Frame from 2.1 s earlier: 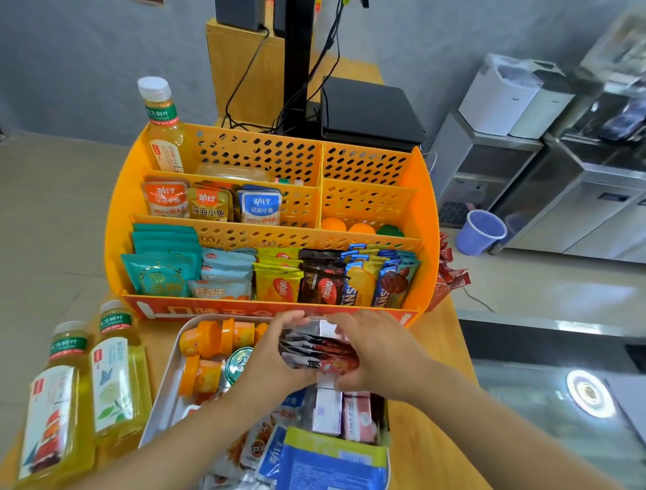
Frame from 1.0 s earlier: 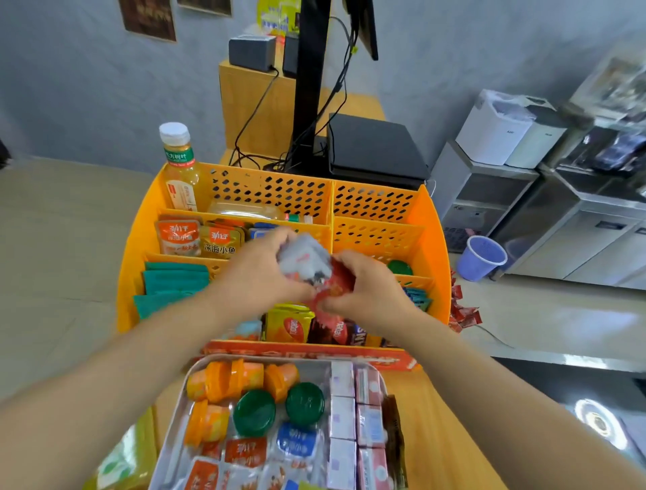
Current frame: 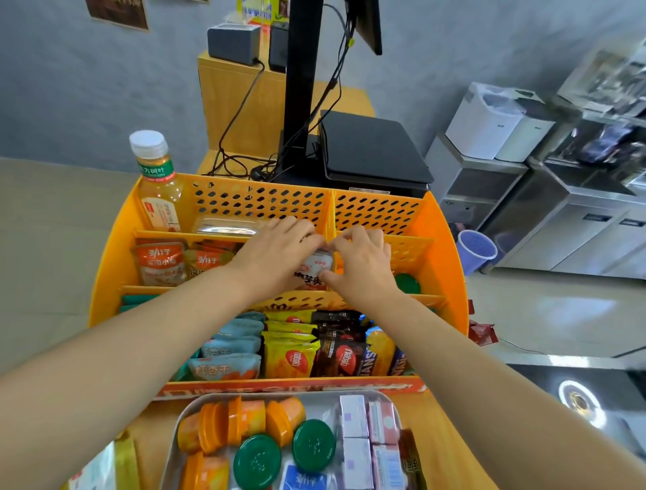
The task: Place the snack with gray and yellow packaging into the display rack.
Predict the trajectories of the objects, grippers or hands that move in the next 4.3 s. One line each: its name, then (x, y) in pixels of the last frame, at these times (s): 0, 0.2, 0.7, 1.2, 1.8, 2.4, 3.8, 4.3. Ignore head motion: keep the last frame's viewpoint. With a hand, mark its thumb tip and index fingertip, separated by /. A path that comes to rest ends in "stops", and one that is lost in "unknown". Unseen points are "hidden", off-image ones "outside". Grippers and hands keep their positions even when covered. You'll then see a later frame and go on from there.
brown and yellow snack packets: (411, 460) (411, 460) (411, 460) (411, 460) (411, 460) (409, 472) (221, 262) (219, 266)
left hand: (305, 284)/(316, 242) (298, 254)/(293, 212) (297, 279)/(285, 280) (305, 282)/(291, 294) (343, 338)/(351, 327) (362, 397)/(369, 403) (185, 268)/(181, 269) (189, 277)/(183, 292)
right hand: (319, 269)/(329, 245) (325, 264)/(332, 234) (317, 258)/(317, 219) (321, 265)/(319, 237) (378, 356)/(369, 353) (420, 452)/(409, 434) (225, 265)/(224, 254) (232, 267)/(233, 253)

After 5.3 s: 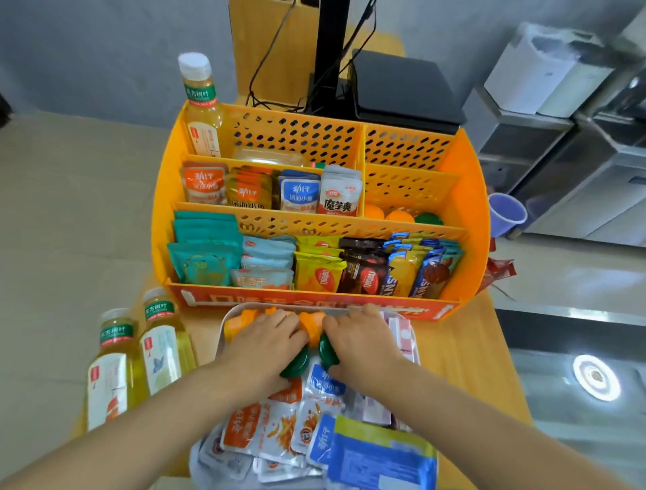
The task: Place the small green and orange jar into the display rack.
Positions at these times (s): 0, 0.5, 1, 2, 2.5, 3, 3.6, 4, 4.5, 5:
small green jar: (329, 350) (354, 311) (442, 190) (436, 207) stops
small green jar: (296, 362) (314, 311) (363, 226) (393, 193) (433, 176) (445, 189) (455, 193) stops
small orange jar: (282, 323) (282, 323) (282, 323) (282, 323) (282, 323) (282, 323) (282, 323) (285, 324) (276, 313) (306, 251)
small orange jar: (312, 325) (312, 325) (312, 325) (312, 325) (312, 325) (312, 325) (312, 325) (323, 312) (340, 293) (359, 271)
left hand: (282, 386)/(299, 346) (308, 326)/(321, 293) (354, 225)/(371, 209) (386, 189)/(390, 188) (396, 177)/(387, 176) (352, 189)/(356, 179) (288, 299)/(292, 294) (288, 342)/(278, 312) (276, 335)/(280, 293) (298, 264)/(313, 233)
right hand: (329, 363)/(333, 332) (350, 293)/(349, 305) (439, 192)/(432, 165) (432, 207)/(432, 186) (425, 164)/(423, 163) (430, 183)/(464, 183) (315, 325)/(310, 323) (315, 329)/(309, 318) (312, 340)/(321, 328) (355, 239)/(336, 255)

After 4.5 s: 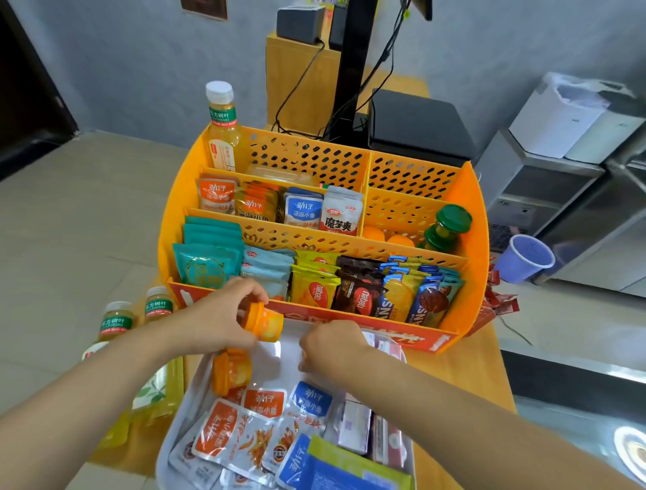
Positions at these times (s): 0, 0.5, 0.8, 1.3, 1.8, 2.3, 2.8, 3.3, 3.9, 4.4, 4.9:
small orange jar: (262, 321) (295, 261) (357, 207) (384, 223) (377, 226) stops
small orange jar: (325, 313) (346, 289) (402, 242) (452, 208) (444, 202) (411, 198) (402, 232) stops
small orange jar: (239, 335) (239, 335) (239, 335) (239, 335) (239, 335) (239, 335) (239, 335) (239, 335) (235, 333) (259, 332) (339, 263)
small orange jar: (231, 371) (231, 371) (231, 371) (231, 371) (231, 371) (231, 371) (231, 371) (231, 371) (231, 371) (234, 373) (291, 279)
left hand: (259, 343)/(269, 303) (285, 272)/(304, 245) (357, 225)/(369, 189) (366, 216)/(402, 217) (418, 201)/(434, 199) (406, 209)/(400, 184) (346, 182)/(360, 172) (287, 213)/(291, 209) (206, 356)/(212, 349) (231, 387)/(225, 362) (290, 297)/(293, 260)
right hand: (299, 356)/(310, 346) (343, 255)/(326, 270) (411, 204)/(392, 226) (445, 204)/(445, 177) (458, 218)/(451, 179) (418, 181)/(415, 174) (396, 234)/(408, 222) (378, 226)/(369, 218) (226, 345)/(229, 315) (244, 343)/(267, 324) (344, 255)/(347, 254)

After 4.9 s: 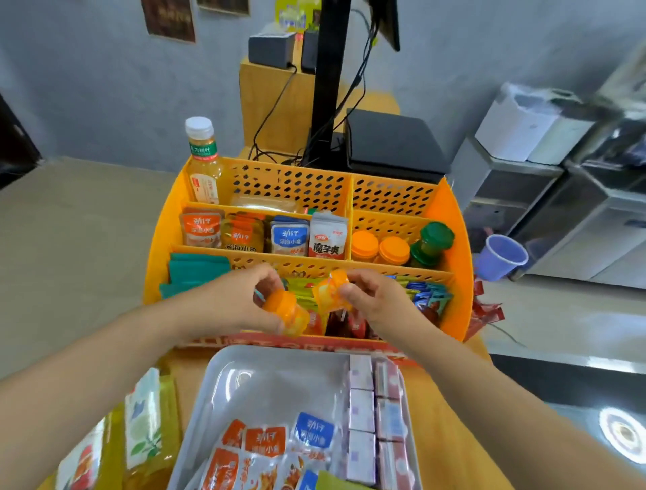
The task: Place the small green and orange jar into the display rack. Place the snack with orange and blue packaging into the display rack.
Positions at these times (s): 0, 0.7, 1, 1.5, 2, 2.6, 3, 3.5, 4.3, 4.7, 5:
small orange jar: (332, 290) (401, 228) (400, 231) stops
small orange jar: (287, 311) (369, 227) stops
orange and white snack packets: (245, 460) (245, 460) (245, 460) (245, 460) (245, 460) (236, 448) (252, 429) (247, 394) (209, 348) (203, 355) (248, 374)
left hand: (288, 332)/(287, 292) (369, 237)/(376, 205) (365, 236)/(377, 211) (328, 302)/(336, 289) (233, 481)/(243, 439) (235, 422)/(230, 395) outside/(228, 409) (236, 409)/(231, 371) (212, 340)/(202, 323) (208, 350)/(200, 329) (259, 386)/(253, 344)
right hand: (337, 282)/(339, 280) (390, 234)/(402, 217) (391, 236)/(403, 215) (365, 313)/(359, 309) (304, 454)/(290, 413) (249, 462)/(271, 392) (277, 390)/(286, 385) (299, 353)/(302, 347) (244, 457)/(253, 413) (247, 373)/(241, 369) (260, 362)/(261, 354)

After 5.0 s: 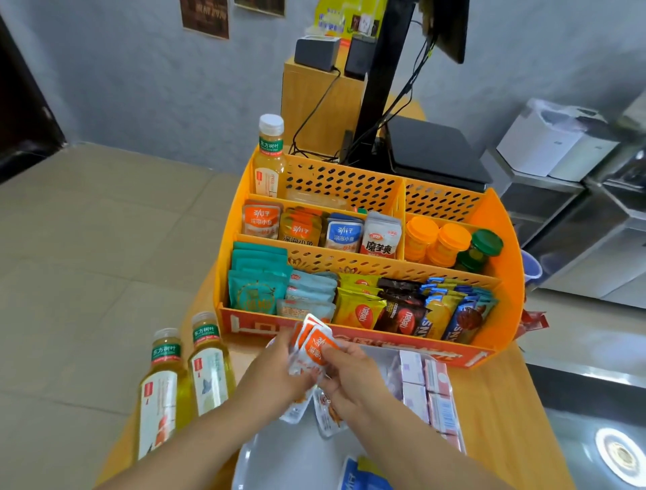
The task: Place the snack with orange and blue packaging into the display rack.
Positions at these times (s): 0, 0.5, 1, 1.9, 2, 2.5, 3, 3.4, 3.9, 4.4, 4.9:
orange and white snack packets: (307, 362) (325, 365) (327, 364) (319, 257) (307, 224) (271, 204) (261, 213) (265, 220) (276, 226) (260, 221) (260, 221)
blue and white snack packet: (329, 414) (329, 414) (329, 414) (329, 414) (329, 414) (329, 414) (329, 414) (329, 414) (329, 414) (329, 414) (338, 404)
left hand: (323, 373)/(316, 333) (303, 366)/(309, 350) (322, 378)/(308, 366) (325, 282)/(317, 273) (316, 250)/(306, 233) (218, 186)/(227, 173) (244, 234)/(244, 236) (246, 221)/(249, 210) (267, 223)/(272, 209) (333, 351)/(332, 350) (331, 401)/(335, 399)
right hand: (317, 351)/(317, 344) (335, 394)/(333, 353) (323, 384)/(333, 344) (311, 275)/(311, 253) (306, 239)/(306, 217) (268, 194)/(272, 169) (251, 211)/(260, 191) (258, 224)/(273, 203) (295, 227)/(300, 211) (355, 380)/(342, 370) (360, 390)/(353, 368)

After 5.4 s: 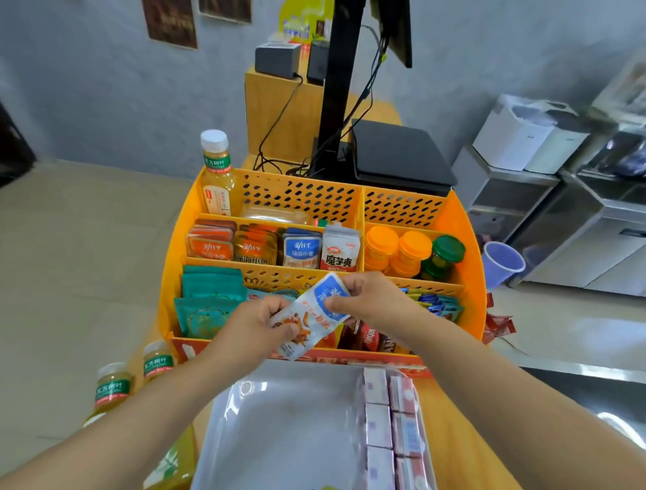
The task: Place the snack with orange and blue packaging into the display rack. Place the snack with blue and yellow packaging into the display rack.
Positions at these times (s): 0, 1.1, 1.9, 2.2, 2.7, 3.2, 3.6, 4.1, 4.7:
blue and white snack packet: (311, 315) (306, 244) (299, 251) stops
blue and yellow snack packets: outside outside outside outside outside outside outside (264, 422) (287, 357)
blue and silver snack packets: outside outside outside outside outside outside outside (292, 418) (323, 381)
left hand: (300, 328)/(301, 319) (284, 251)/(297, 251) (300, 276)/(299, 258) (322, 327)/(327, 308) outside outside outside (255, 421)/(265, 404) (262, 348)/(275, 353)
right hand: (319, 298)/(319, 296) (312, 222)/(313, 221) (315, 241)/(316, 237) (342, 291)/(343, 290) (381, 393)/(382, 393) (377, 402)/(376, 406) (376, 418)/(372, 426) (360, 388)/(348, 399) (337, 376)/(334, 364)

